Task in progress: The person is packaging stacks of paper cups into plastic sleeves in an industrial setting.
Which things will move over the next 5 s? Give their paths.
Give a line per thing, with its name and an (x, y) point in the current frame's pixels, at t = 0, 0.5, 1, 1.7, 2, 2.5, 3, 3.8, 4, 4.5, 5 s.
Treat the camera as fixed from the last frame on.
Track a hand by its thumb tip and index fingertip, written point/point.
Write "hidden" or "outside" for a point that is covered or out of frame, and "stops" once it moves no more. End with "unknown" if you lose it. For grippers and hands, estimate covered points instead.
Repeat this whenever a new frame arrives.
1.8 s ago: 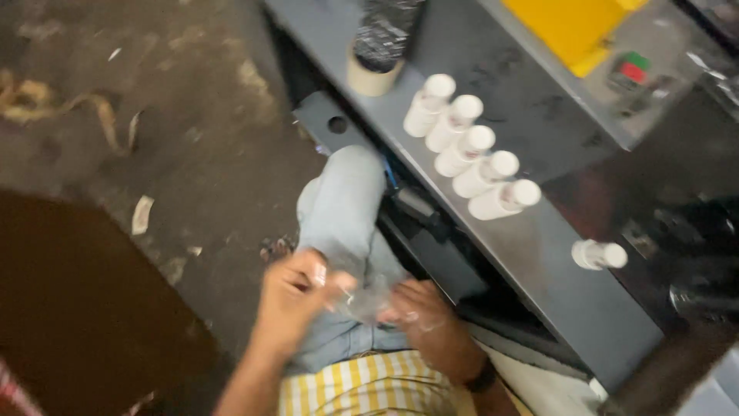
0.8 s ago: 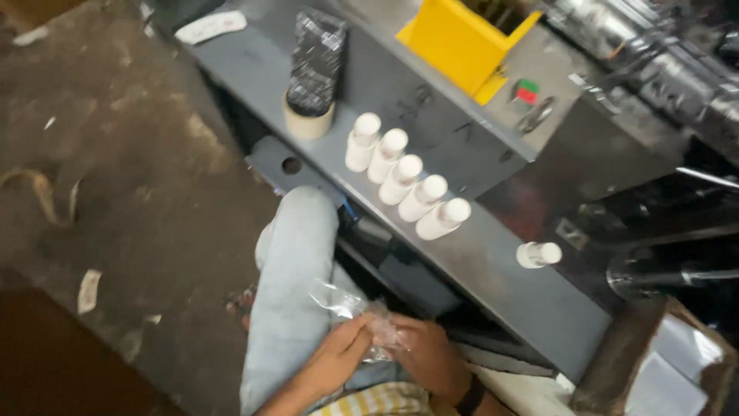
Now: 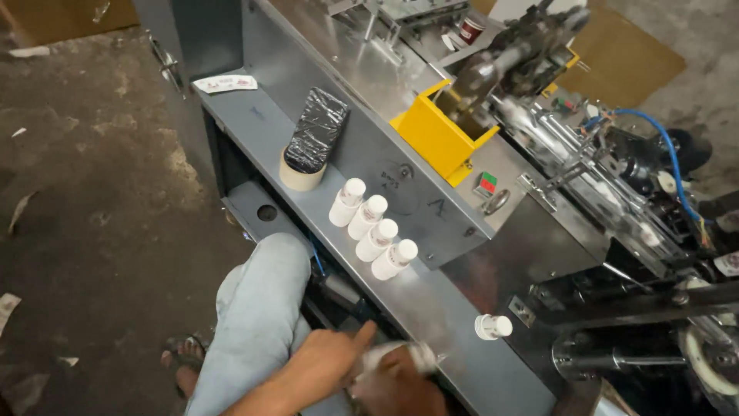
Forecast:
stack of white paper cups: (398, 358) (368, 373) hidden hidden hidden hidden hidden hidden hidden hidden hidden
stack of white paper cups: (394, 259) (394, 259) (394, 259) (394, 259) (394, 259) (394, 259) (394, 259) (363, 337) (353, 362) outside hidden
clear plastic sleeve: (393, 358) (373, 363) hidden hidden hidden hidden hidden hidden hidden hidden hidden
clear plastic sleeve: hidden hidden (431, 395) (361, 391) (278, 315) (375, 336) (374, 297) (362, 338) (358, 351) outside hidden
clear plastic sleeve: hidden hidden hidden hidden hidden hidden hidden hidden hidden outside (341, 357)
left hand: (360, 364)/(363, 341) (383, 377)/(389, 338) (381, 391)/(396, 387) (341, 375)/(338, 378) (246, 326)/(254, 321) (338, 361)/(341, 355) (377, 321)/(379, 311) (369, 363)/(380, 343) (371, 366)/(374, 333) (319, 343)/(339, 337) (271, 338)/(277, 357)
right hand: (407, 344)/(413, 330) (405, 349)/(408, 334) outside/(435, 370) (383, 411)/(378, 371) (423, 387)/(414, 377) (363, 410)/(358, 415) (405, 321)/(402, 312) (342, 374)/(354, 370) (389, 338)/(384, 333) outside/(429, 375) (417, 368)/(434, 369)

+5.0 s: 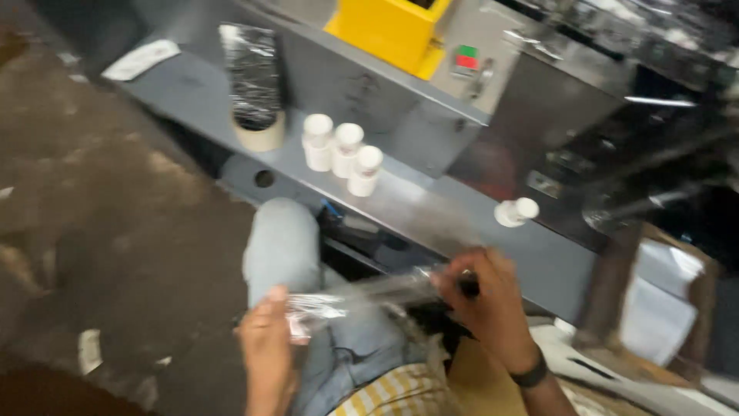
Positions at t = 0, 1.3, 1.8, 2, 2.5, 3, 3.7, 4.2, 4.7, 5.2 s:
stack of white paper cups: (365, 170) (374, 197) (385, 275) (364, 340) (353, 327) (442, 347) hidden hidden hidden hidden
clear plastic sleeve: (360, 297) (370, 185) (380, 258) (364, 331) (348, 324) (430, 329) hidden hidden hidden hidden
clear plastic sleeve: hidden hidden hidden hidden hidden hidden (650, 313) (647, 310) (607, 287) (481, 251)
left hand: (292, 301)/(305, 315) (355, 236)/(365, 219) (362, 281)/(373, 256) (372, 276)/(368, 249) (350, 277)/(334, 280) (381, 325)/(382, 299) (423, 351)/(426, 318) (493, 345)/(490, 314) (585, 270)/(569, 279) (468, 290)/(462, 290)
right hand: (434, 285)/(452, 280) (388, 207)/(387, 195) (361, 270)/(369, 252) (372, 282)/(377, 270) (342, 345)/(348, 289) (456, 367)/(454, 333) (681, 307)/(678, 299) (675, 301)/(674, 296) (625, 294)/(631, 282) (537, 283)/(561, 268)

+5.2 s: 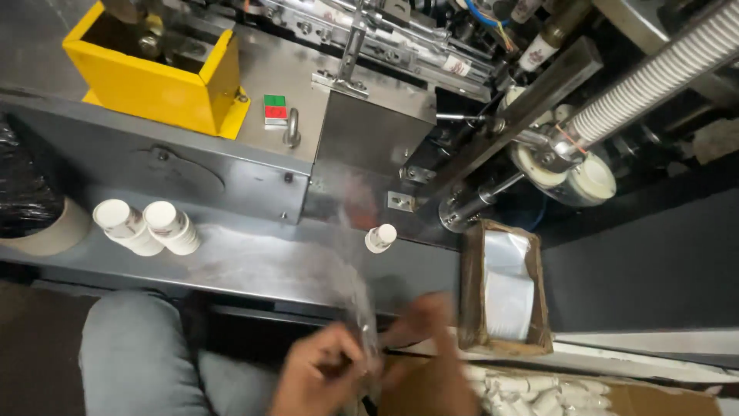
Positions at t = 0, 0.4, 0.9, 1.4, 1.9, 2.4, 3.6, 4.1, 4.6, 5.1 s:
stack of white paper cups: (171, 226) (171, 226) (177, 232) (182, 237) (272, 324) (239, 363) hidden hidden hidden hidden
stack of white paper cups: (127, 226) (127, 226) (127, 226) (127, 226) (127, 226) (127, 226) (198, 234) (218, 251) stops
stack of white paper cups: (656, 76) hidden hidden hidden hidden hidden (695, 74) (484, 190) (258, 315) (280, 262)
clear plastic sleeve: (358, 306) (278, 323) (113, 293) (182, 237) (273, 323) (243, 351) hidden hidden hidden hidden
left hand: (354, 353)/(348, 356) (258, 369)/(254, 362) (165, 298)/(171, 269) (180, 287)/(187, 262) (209, 346)/(198, 339) (250, 375)/(222, 310) (222, 241)/(176, 214) (222, 290)/(166, 261) (184, 358)/(177, 317) (231, 362)/(212, 331)
right hand: (414, 326)/(430, 304) (300, 394)/(298, 398) (187, 239)/(180, 225) (205, 245)/(205, 229) outside/(174, 402) (246, 310)/(245, 299) (607, 136)/(667, 99) (595, 114)/(620, 55) (310, 328)/(318, 260) (268, 287)/(280, 236)

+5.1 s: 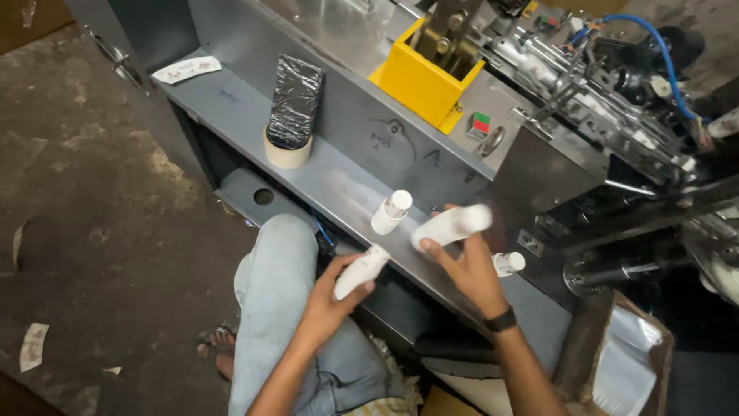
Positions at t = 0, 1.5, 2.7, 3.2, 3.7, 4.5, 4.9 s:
short stack of paper cups: (507, 263) hidden (382, 281) (407, 286) (490, 238) stops
stack of white paper cups: (453, 225) (509, 265) (442, 246) (433, 238) stops
stack of white paper cups: (360, 273) (409, 222) stops
clear plastic sleeve: hidden hidden hidden hidden hidden (543, 317) (429, 319)
left hand: (374, 287)/(366, 260) (435, 313)/(427, 265) (390, 287)/(384, 275) (396, 283)/(395, 267) (392, 337)/(392, 324) (512, 345)/(511, 316) (442, 319)/(431, 319)
right hand: (425, 244)/(446, 212) (486, 267)/(515, 254) (419, 262)/(448, 236) (415, 291)/(439, 264) (525, 255)/(559, 236) (569, 325)/(575, 320) (435, 326)/(444, 296)

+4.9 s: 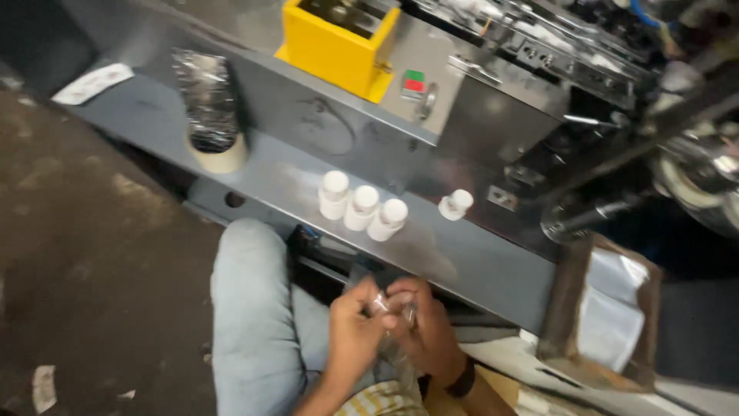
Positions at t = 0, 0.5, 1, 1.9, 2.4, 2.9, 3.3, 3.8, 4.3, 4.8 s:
stack of white paper cups: (387, 220) (387, 220) (387, 220) (377, 258) (360, 317) (395, 353) hidden hidden hidden hidden
clear plastic sleeve: (387, 310) (246, 330) (333, 324) (378, 249) (357, 309) (393, 354) hidden hidden hidden hidden
clear plastic sleeve: hidden hidden hidden hidden hidden hidden (394, 359) (359, 311) (345, 317) (350, 293)
left hand: (401, 307)/(390, 309) (179, 330)/(194, 336) (328, 317)/(322, 315) (354, 300)/(359, 277) (359, 325)/(361, 293) (375, 351)/(376, 340) (387, 348)/(389, 356) (317, 303)/(321, 307) (351, 343)/(347, 343) (345, 326)/(353, 328)
right hand: (392, 317)/(398, 283) (378, 309)/(382, 306) (367, 352)/(360, 348) (390, 297)/(383, 286) (367, 282)/(364, 270) (397, 375)/(388, 323) (401, 380)/(394, 321) (400, 316)/(399, 299) (374, 326)/(379, 317) (348, 337)/(347, 333)

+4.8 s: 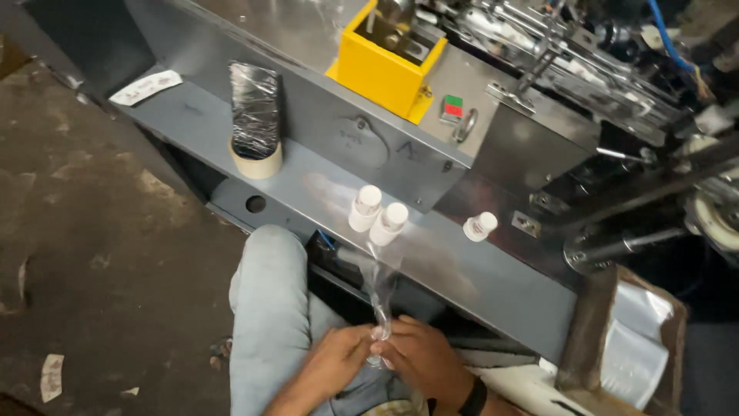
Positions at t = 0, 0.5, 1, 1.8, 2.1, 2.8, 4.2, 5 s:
stack of white paper cups: (389, 223) (394, 244) (384, 307) (362, 341) (364, 365) (385, 364) hidden hidden
clear plastic sleeve: (380, 306) (395, 244) (387, 303) (368, 336) (373, 342) (393, 363) hidden hidden
left hand: (372, 339)/(379, 342) (376, 274)/(385, 256) (386, 321)/(398, 296) (378, 321)/(375, 311) (381, 361)/(375, 324) (377, 350)/(382, 343) (364, 350)/(360, 339) (363, 345)/(357, 335)
right hand: (377, 350)/(375, 346) (409, 250)/(409, 236) (390, 300)/(390, 292) (367, 339)/(360, 308) (409, 301)/(409, 292) (402, 403)/(396, 338) unknown

